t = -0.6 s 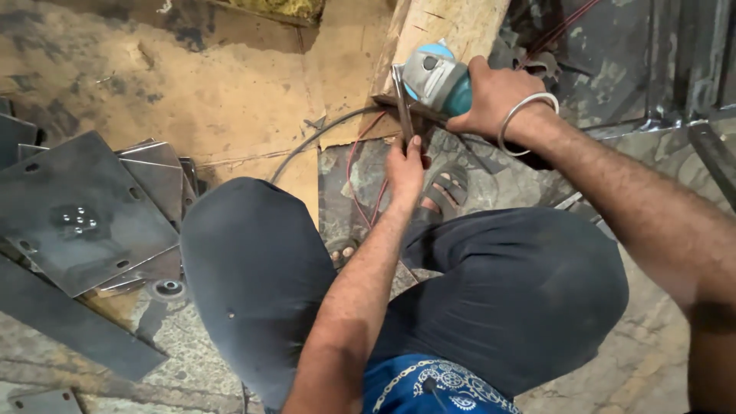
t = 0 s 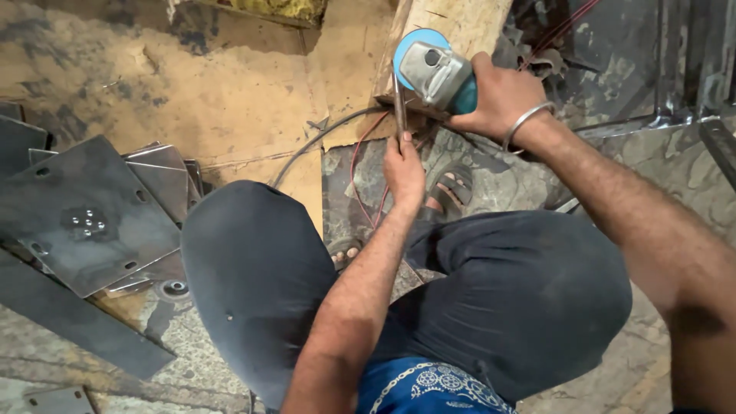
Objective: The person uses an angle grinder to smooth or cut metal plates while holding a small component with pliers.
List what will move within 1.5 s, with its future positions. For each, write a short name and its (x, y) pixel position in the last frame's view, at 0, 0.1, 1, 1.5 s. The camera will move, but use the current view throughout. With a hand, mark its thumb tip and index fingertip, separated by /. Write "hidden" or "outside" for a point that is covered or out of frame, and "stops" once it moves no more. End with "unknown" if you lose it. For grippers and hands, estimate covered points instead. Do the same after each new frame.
teal angle grinder with blue disc: (450, 84) (445, 86) (495, 102) (510, 99)
steel plate component: (400, 108) (402, 112) (424, 79) (426, 76)
right hand: (453, 120)/(483, 75) (447, 119)/(473, 71) (488, 139)/(510, 88) (500, 134)/(517, 85)

